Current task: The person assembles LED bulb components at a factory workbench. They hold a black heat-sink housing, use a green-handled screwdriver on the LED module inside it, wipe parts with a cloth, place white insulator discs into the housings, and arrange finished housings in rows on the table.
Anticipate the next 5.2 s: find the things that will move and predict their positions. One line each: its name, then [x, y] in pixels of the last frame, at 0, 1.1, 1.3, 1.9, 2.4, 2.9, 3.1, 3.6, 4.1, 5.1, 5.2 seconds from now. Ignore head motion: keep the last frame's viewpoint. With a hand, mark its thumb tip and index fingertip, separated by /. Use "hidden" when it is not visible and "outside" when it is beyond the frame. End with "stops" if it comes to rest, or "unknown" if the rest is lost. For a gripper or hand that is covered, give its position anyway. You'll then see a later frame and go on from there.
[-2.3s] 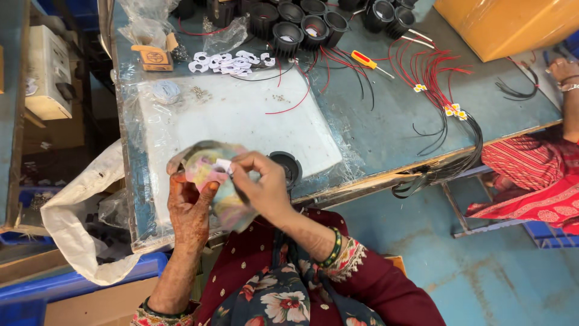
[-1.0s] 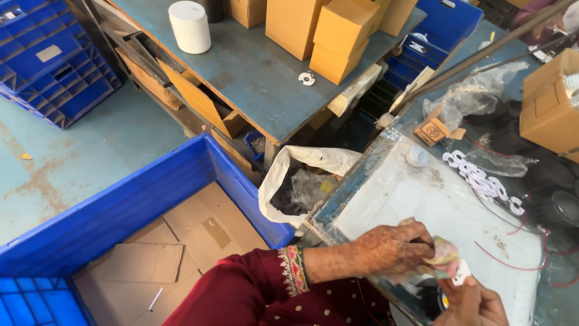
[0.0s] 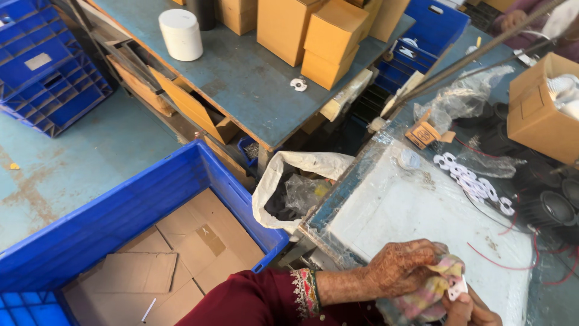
pastel multicolored cloth: [430, 288] [395, 285] [399, 285] [348, 304] [361, 216] [352, 244] [363, 226] [356, 259] [357, 246] [376, 268] [380, 268]
white insulator disc: [458, 287] [428, 300] [431, 301] [433, 310] [421, 324] [415, 302] [408, 295] [385, 283] [388, 273] [429, 323] [421, 322]
left hand: [429, 274]/[434, 265] [384, 289]/[416, 289] [389, 287]/[423, 292] [379, 278]/[399, 275] [364, 173]/[366, 172] [347, 207]/[363, 209] [368, 236]/[371, 207] [349, 248]/[363, 245] [356, 257]/[351, 253] [384, 288]/[385, 282] [391, 291]/[393, 284]
right hand: [464, 287]/[456, 271] [439, 317]/[430, 318] [437, 320]/[431, 318] outside/[436, 322] outside [429, 319]/[418, 315] [421, 308]/[410, 305] [398, 291]/[391, 289] [374, 275]/[370, 273] outside/[422, 309] outside/[417, 312]

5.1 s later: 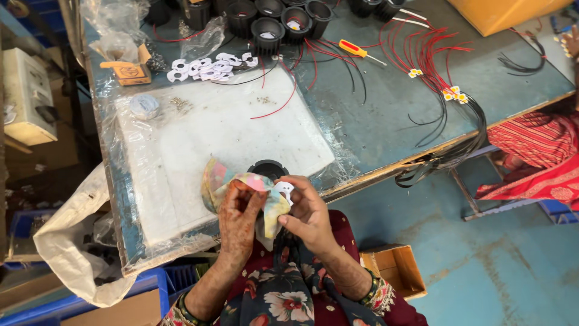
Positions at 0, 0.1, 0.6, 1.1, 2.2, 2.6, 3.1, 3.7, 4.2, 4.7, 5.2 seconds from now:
pastel multicolored cloth: [244, 190] [244, 188] [238, 188] [271, 194] [221, 190] [159, 193] [213, 171] [215, 164] [213, 158] stops
white insulator disc: [284, 191] [286, 191] hidden hidden [361, 179] [333, 115] [346, 104] stops
black heat-sink housing with LED: [268, 176] [268, 176] [268, 176] [268, 176] [268, 176] [268, 176] [274, 184] stops
left hand: [261, 193]/[258, 188] [264, 191]/[261, 184] [261, 206]/[258, 199] [273, 225]/[293, 212] [188, 172]/[195, 157] [134, 185]/[133, 172] [251, 212]/[263, 193] [263, 235]/[273, 191] [259, 196]/[266, 183] [262, 190]/[260, 178] [263, 198]/[270, 194]
right hand: [281, 218]/[283, 180] [285, 215]/[287, 180] [272, 223]/[275, 191] [303, 235]/[313, 199] [371, 179]/[365, 167] [325, 141]/[334, 127] [269, 229]/[293, 176] [266, 218]/[291, 186] [266, 220]/[290, 186] [269, 220]/[293, 178] [267, 216]/[292, 178]

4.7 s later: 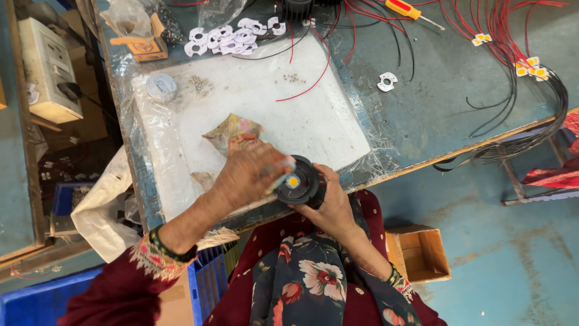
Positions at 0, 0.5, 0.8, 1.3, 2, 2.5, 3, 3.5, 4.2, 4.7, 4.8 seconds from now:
pastel multicolored cloth: [235, 143] [237, 141] [238, 140] [237, 141] [235, 140] [234, 139] [235, 139] [236, 138] [248, 154] [243, 169] [238, 171]
left hand: [285, 174]/[284, 161] [286, 184]/[294, 180] [285, 183]/[292, 177] [281, 180]/[287, 176] [277, 178]/[280, 177] [280, 175]/[285, 172] [281, 171]/[291, 166] [283, 174]/[292, 169] [258, 153]/[267, 147] [236, 148]/[244, 144] [223, 141]/[230, 137]
right hand: [293, 205]/[319, 163] [291, 202]/[318, 163] [290, 201]/[317, 161] [289, 200]/[317, 161] [288, 200]/[315, 161] [289, 200]/[316, 159] [290, 199]/[317, 159] [291, 199]/[317, 159] [295, 200]/[320, 158] [296, 160]/[294, 120] [276, 158]/[262, 125]

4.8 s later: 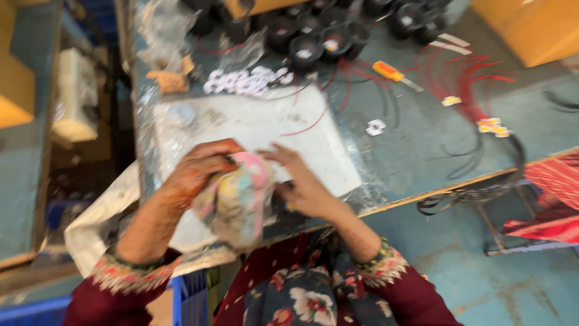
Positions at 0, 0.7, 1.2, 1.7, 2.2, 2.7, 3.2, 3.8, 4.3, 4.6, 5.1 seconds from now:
pastel multicolored cloth: [237, 197] [359, 210] [431, 244] [343, 244] [315, 224] [331, 239] [318, 225] [316, 223] [313, 224] [317, 229] [337, 242]
black heat-sink housing with LED: [285, 201] [285, 201] [285, 201] [307, 211] [308, 225] [320, 224] [315, 224] [311, 223] [310, 221] stops
left hand: [226, 168]/[233, 164] [292, 217]/[322, 205] [269, 234]/[268, 168] [317, 243]/[308, 187] [314, 258]/[308, 204] [322, 262]/[320, 204] [314, 263]/[313, 205] [313, 261]/[309, 201] [311, 261]/[308, 200] [309, 262]/[307, 200] [308, 255]/[301, 197]
right hand: [275, 187]/[265, 155] [411, 185]/[390, 172] [471, 243]/[442, 237] [337, 228]/[334, 216] [322, 231]/[314, 222] [331, 233]/[329, 223] [323, 229]/[317, 221] [320, 230]/[309, 223] [322, 232]/[307, 224] [316, 230]/[311, 221] [330, 226]/[324, 221]

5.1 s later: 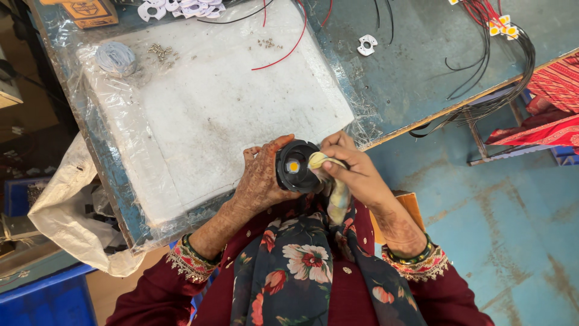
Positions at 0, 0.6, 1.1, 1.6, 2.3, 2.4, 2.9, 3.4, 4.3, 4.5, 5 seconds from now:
pastel multicolored cloth: [333, 181] [350, 162] [347, 193] [352, 173] [407, 151] [400, 156] [325, 176] [326, 186] [361, 168] [343, 160] [299, 145]
black heat-sink housing with LED: [299, 167] [279, 134] [279, 134] [279, 134] [279, 134] [279, 134] [279, 134] [279, 134] [279, 134] [286, 135] [288, 140]
left hand: [304, 196]/[289, 139] [292, 158]/[252, 109] [330, 190]/[332, 178] [326, 165]/[327, 151] [352, 213]/[361, 196] [341, 205]/[346, 186] [287, 148]/[308, 146] [324, 166]/[315, 152] [265, 175]/[253, 98] [286, 173]/[299, 103] [298, 180]/[307, 122]
right hand: [324, 166]/[317, 161] [373, 142]/[365, 133] [368, 180]/[365, 171] [405, 166]/[410, 161] [452, 135]/[445, 114] [437, 135]/[433, 116] [326, 175]/[325, 161] [336, 177]/[327, 165] [371, 148]/[367, 137] [342, 151]/[337, 139] [311, 149]/[297, 143]

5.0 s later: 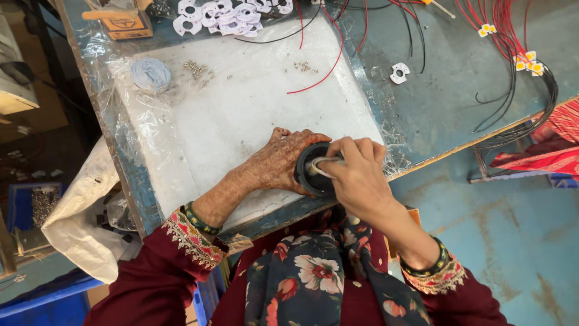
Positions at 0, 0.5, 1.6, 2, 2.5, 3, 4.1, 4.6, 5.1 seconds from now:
pastel multicolored cloth: [321, 168] [325, 167] [344, 185] [348, 181] [359, 178] [345, 177] [337, 188] [352, 209] [353, 202]
right hand: [333, 172]/[320, 166] [335, 168]/[326, 163] [328, 168]/[319, 170] [343, 167]/[327, 167] [375, 162]/[360, 155] [338, 174]/[338, 164] [338, 169]/[321, 160] [330, 174]/[318, 165] [337, 179]/[321, 171]

